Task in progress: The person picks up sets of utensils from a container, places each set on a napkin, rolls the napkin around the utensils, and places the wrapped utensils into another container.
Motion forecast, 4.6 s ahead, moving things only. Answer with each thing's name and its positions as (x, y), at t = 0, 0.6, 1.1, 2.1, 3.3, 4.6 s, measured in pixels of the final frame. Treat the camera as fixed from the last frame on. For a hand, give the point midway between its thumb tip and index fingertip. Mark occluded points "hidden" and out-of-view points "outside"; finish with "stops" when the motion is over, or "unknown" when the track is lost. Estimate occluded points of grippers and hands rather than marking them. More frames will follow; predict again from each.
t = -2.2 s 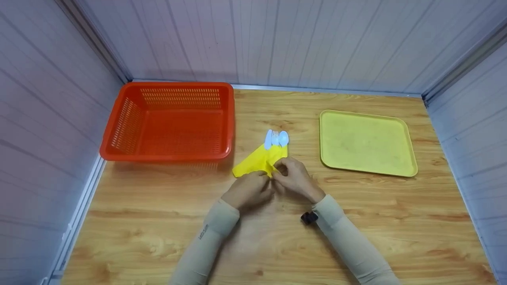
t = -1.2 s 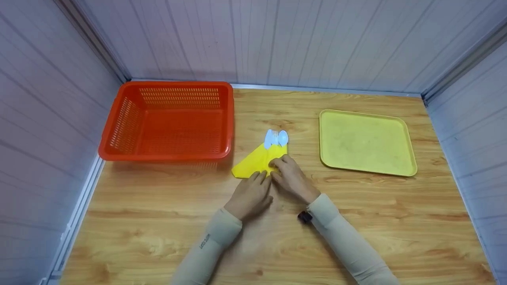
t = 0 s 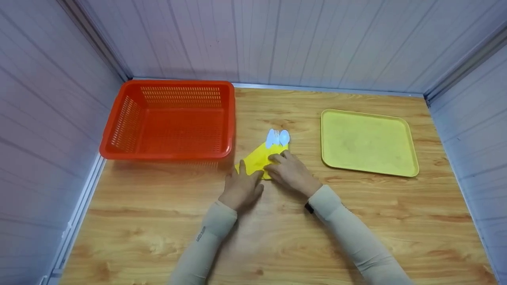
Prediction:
left hand: (260, 176) (241, 170) (252, 169) (265, 171) (275, 174) (282, 178)
right hand: (264, 168) (264, 169) (265, 167) (270, 167) (281, 158) (287, 170)

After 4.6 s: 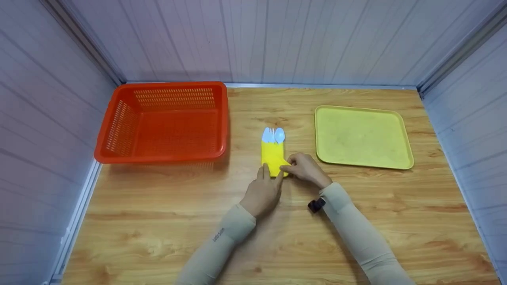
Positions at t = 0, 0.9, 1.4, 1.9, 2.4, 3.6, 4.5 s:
left hand: (277, 176) (268, 159) (269, 160) (269, 158) (273, 166) (273, 171) (277, 165)
right hand: (282, 167) (283, 169) (283, 169) (283, 169) (285, 175) (292, 175) (285, 163)

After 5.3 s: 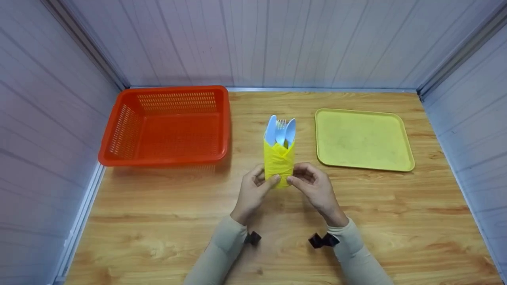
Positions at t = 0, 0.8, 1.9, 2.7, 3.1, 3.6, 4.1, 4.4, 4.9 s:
yellow napkin with plastic cutlery: (279, 154) (281, 157) (279, 156) (252, 136) (207, 114) (209, 123) (210, 130) stops
left hand: (276, 169) (276, 171) (278, 170) (248, 154) (206, 128) (203, 134) (205, 137) stops

